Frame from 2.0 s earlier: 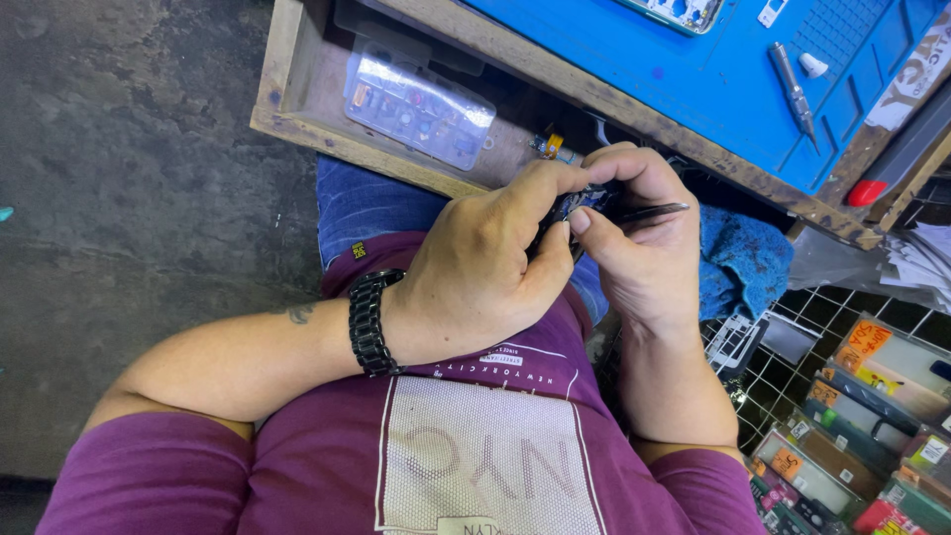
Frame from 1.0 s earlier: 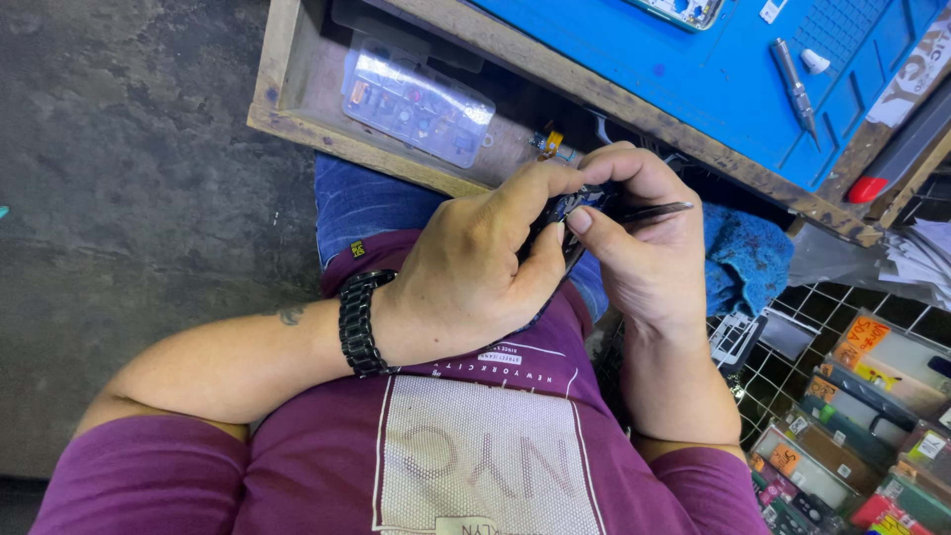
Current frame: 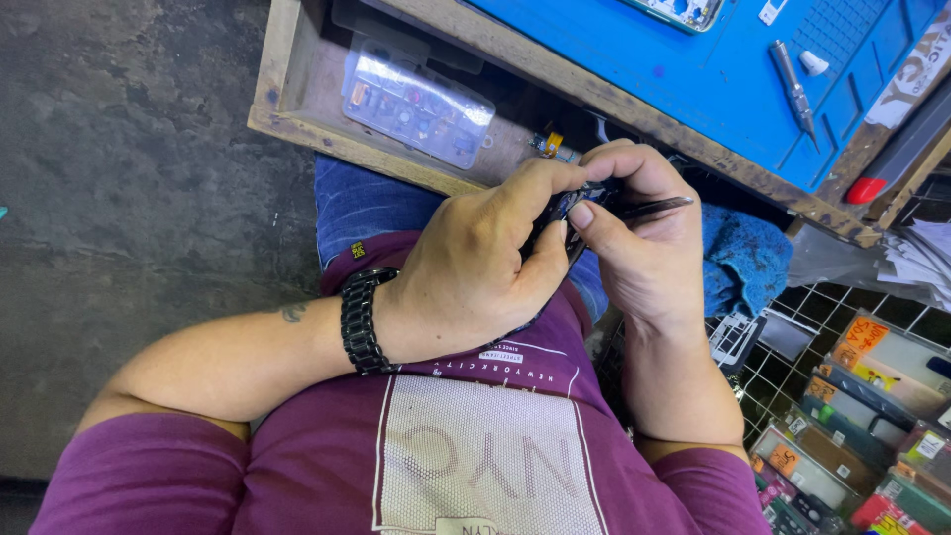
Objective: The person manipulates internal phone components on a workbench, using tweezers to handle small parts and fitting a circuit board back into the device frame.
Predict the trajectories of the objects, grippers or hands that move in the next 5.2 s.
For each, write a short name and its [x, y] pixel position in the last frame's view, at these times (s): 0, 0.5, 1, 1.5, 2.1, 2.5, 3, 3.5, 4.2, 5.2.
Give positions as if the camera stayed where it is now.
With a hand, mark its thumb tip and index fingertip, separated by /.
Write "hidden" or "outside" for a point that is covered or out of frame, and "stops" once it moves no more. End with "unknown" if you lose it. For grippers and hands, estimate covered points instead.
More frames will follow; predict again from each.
opened smartphone with exposed circuit boards: [571, 244] [569, 243] [569, 243] [570, 243] [565, 250] [576, 244] [579, 264] [589, 266] [598, 235] [598, 239]
black curved tweezers: [652, 207] [651, 209] [651, 210] [649, 210] [694, 227] [690, 230] [655, 259] [659, 259] [651, 266] [644, 279]
left hand: [561, 225]/[583, 169] [558, 224]/[582, 169] [558, 221]/[581, 169] [560, 220]/[579, 166] [583, 184]/[587, 154] [597, 198]/[613, 167] [603, 234]/[617, 208] [607, 246]/[616, 215] [602, 247]/[591, 223] [606, 251]/[592, 228]
right hand: [572, 211]/[590, 183] [569, 213]/[586, 179] [572, 213]/[585, 185] [570, 213]/[589, 178] [606, 200]/[624, 173] [617, 208]/[637, 183] [606, 233]/[617, 218] [614, 243]/[622, 229] stops

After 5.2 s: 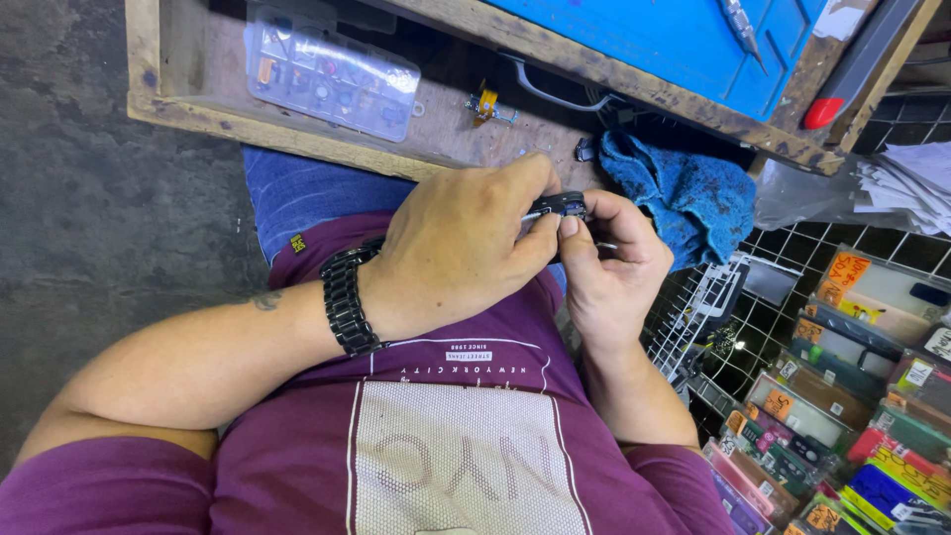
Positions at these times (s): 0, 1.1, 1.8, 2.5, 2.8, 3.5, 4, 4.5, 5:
opened smartphone with exposed circuit boards: [550, 208] [552, 208] [550, 209] [550, 211] [552, 212] [528, 240] [535, 237] [545, 235] [539, 200]
black curved tweezers: [603, 245] [604, 241] [602, 238] [601, 237] [600, 236] [598, 192] [595, 208] stops
left hand: [555, 218]/[538, 197] [553, 222]/[542, 199] [558, 222]/[538, 203] [554, 224]/[536, 206] [560, 225]/[539, 206] [548, 197]/[538, 177] [543, 196]/[538, 186] [544, 209]/[539, 187] [547, 211]/[534, 191]
right hand: [566, 217]/[573, 200] [569, 218]/[574, 201] [568, 219]/[573, 205] [566, 221]/[571, 206] [568, 220]/[571, 210] [570, 192]/[565, 183] [560, 211]/[568, 182] stops

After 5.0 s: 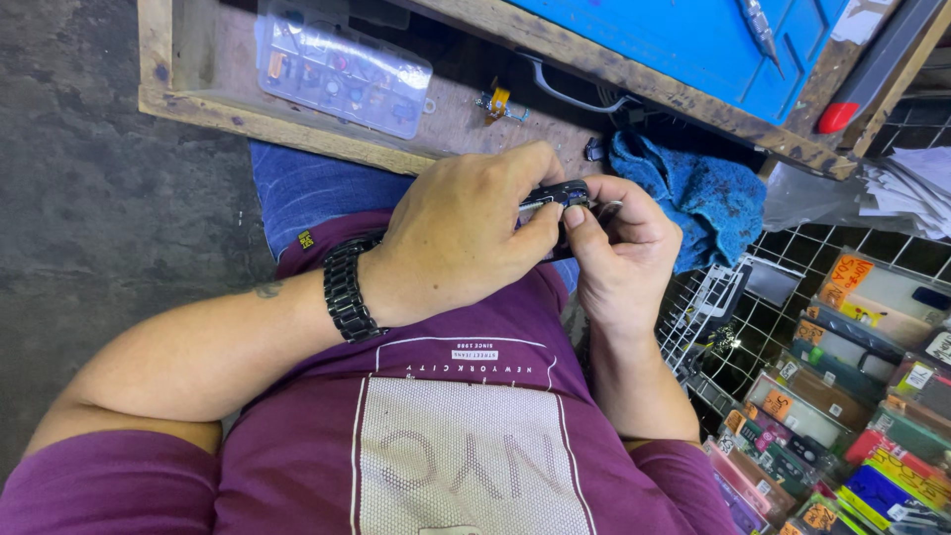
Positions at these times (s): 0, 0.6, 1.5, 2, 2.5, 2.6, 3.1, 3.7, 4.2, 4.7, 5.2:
opened smartphone with exposed circuit boards: [550, 199] [552, 199] [554, 203] [554, 227] [549, 199] [548, 199] [504, 229] [508, 216] [519, 217] [527, 218] [531, 217]
black curved tweezers: [606, 211] [608, 211] [601, 212] [599, 203] [596, 209] [596, 209] [594, 181] [606, 154] [602, 153] [600, 149] [595, 148]
left hand: [558, 211]/[546, 190] [560, 210]/[547, 190] [562, 216]/[545, 197] [551, 208]/[544, 185] [557, 214]/[544, 192] [556, 215]/[543, 194] [532, 177]/[531, 169] [537, 150]/[544, 147] [538, 155]/[550, 153] [535, 163]/[557, 148] [528, 178]/[546, 159]
right hand: [573, 209]/[578, 189] [573, 209]/[578, 189] [571, 212]/[576, 200] [572, 207]/[573, 186] [566, 209]/[572, 197] [565, 211]/[571, 199] [566, 193]/[565, 162] [560, 160]/[568, 137] [559, 165]/[566, 138] stops

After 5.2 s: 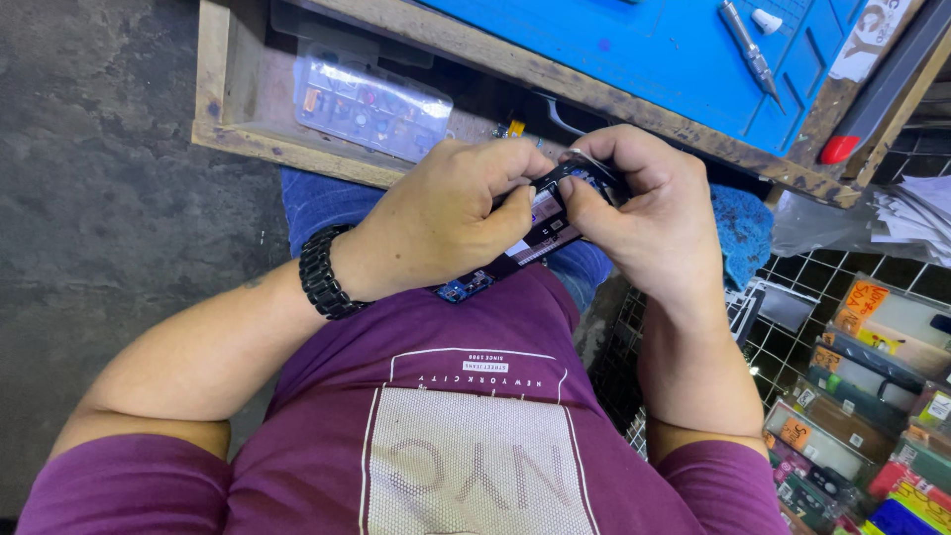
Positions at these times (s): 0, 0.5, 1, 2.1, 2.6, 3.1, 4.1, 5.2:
opened smartphone with exposed circuit boards: [536, 232] [534, 232] [517, 233] [524, 244] [523, 243] [520, 245] stops
black curved tweezers: [597, 166] [594, 160] [779, 204] [607, 255] [609, 251] [609, 260] [603, 256] [596, 263]
left hand: [532, 195]/[549, 177] [547, 186]/[553, 176] [512, 169]/[536, 118] [518, 183]/[536, 139] [510, 187]/[541, 134] [510, 194]/[538, 141] [499, 201]/[532, 145] [504, 198]/[533, 147]
right hand: [565, 184]/[569, 164] [564, 175]/[566, 157] [840, 212]/[783, 183] [574, 240]/[607, 235] [578, 238]/[606, 236] [572, 241]/[607, 238] [566, 241]/[605, 237] [553, 239]/[584, 243]

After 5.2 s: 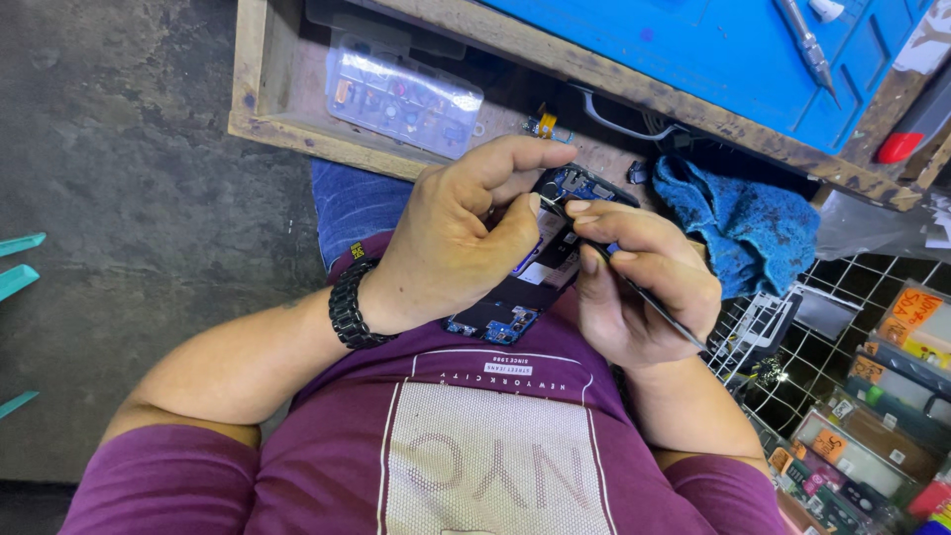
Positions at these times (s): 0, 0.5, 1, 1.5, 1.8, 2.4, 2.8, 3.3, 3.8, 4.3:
opened smartphone with exposed circuit boards: [544, 259] [543, 258] [542, 260] [546, 260] [543, 254] [543, 255] [544, 252] [545, 250] [551, 254] [578, 223]
black curved tweezers: [627, 276] [666, 267] [638, 271] [741, 272] [763, 251] [780, 243] [787, 236] [779, 230] [783, 277] hidden
left hand: [533, 204]/[566, 153] [547, 195]/[561, 148] [541, 197]/[552, 153] [547, 201]/[555, 154] [541, 201]/[555, 156] [541, 199]/[550, 154] [539, 195]/[550, 149] [539, 195]/[550, 146] [545, 202]/[558, 155] [590, 235]/[594, 164]
right hand: [582, 249]/[616, 255] [632, 258]/[686, 259] [605, 255]/[650, 254] [720, 274]/[786, 259] [732, 245]/[794, 233] [758, 233]/[816, 225] [765, 229]/[814, 222] [755, 223]/[796, 218] [733, 233]/[759, 214] [601, 220]/[618, 182]

